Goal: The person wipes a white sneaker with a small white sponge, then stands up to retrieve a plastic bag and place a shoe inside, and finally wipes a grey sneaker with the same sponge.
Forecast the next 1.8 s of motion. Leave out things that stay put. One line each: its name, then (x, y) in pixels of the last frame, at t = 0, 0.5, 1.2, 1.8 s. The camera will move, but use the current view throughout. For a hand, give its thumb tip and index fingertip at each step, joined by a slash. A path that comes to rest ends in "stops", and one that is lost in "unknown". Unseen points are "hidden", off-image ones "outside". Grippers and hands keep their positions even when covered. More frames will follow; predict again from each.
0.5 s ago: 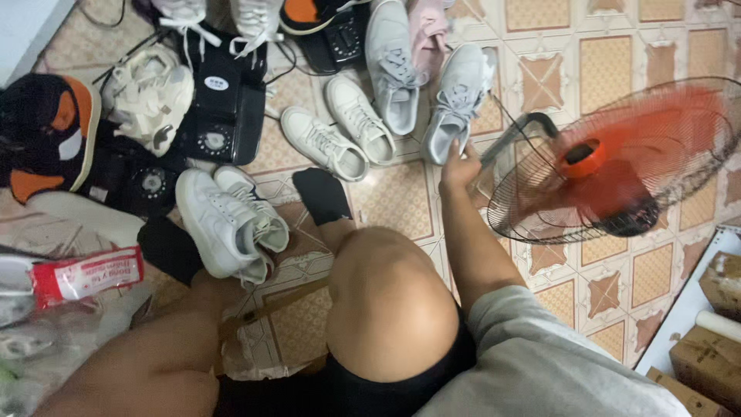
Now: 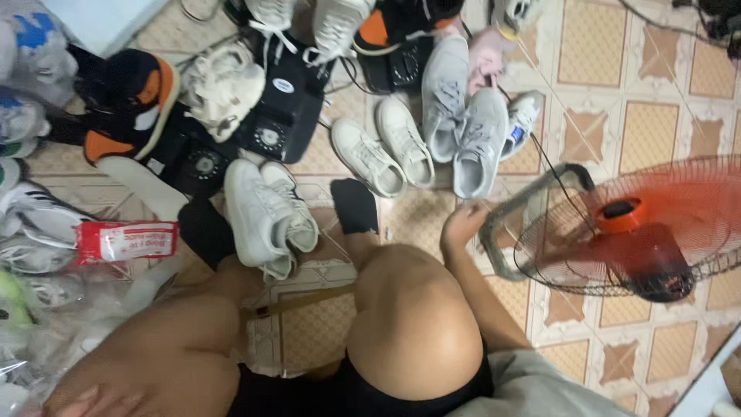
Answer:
left hand: (276, 266)/(264, 268) outside/(153, 409) outside outside/(191, 416)
right hand: (466, 201)/(472, 198) (420, 189)/(435, 182) (384, 203)/(401, 193) (298, 258)/(298, 234)

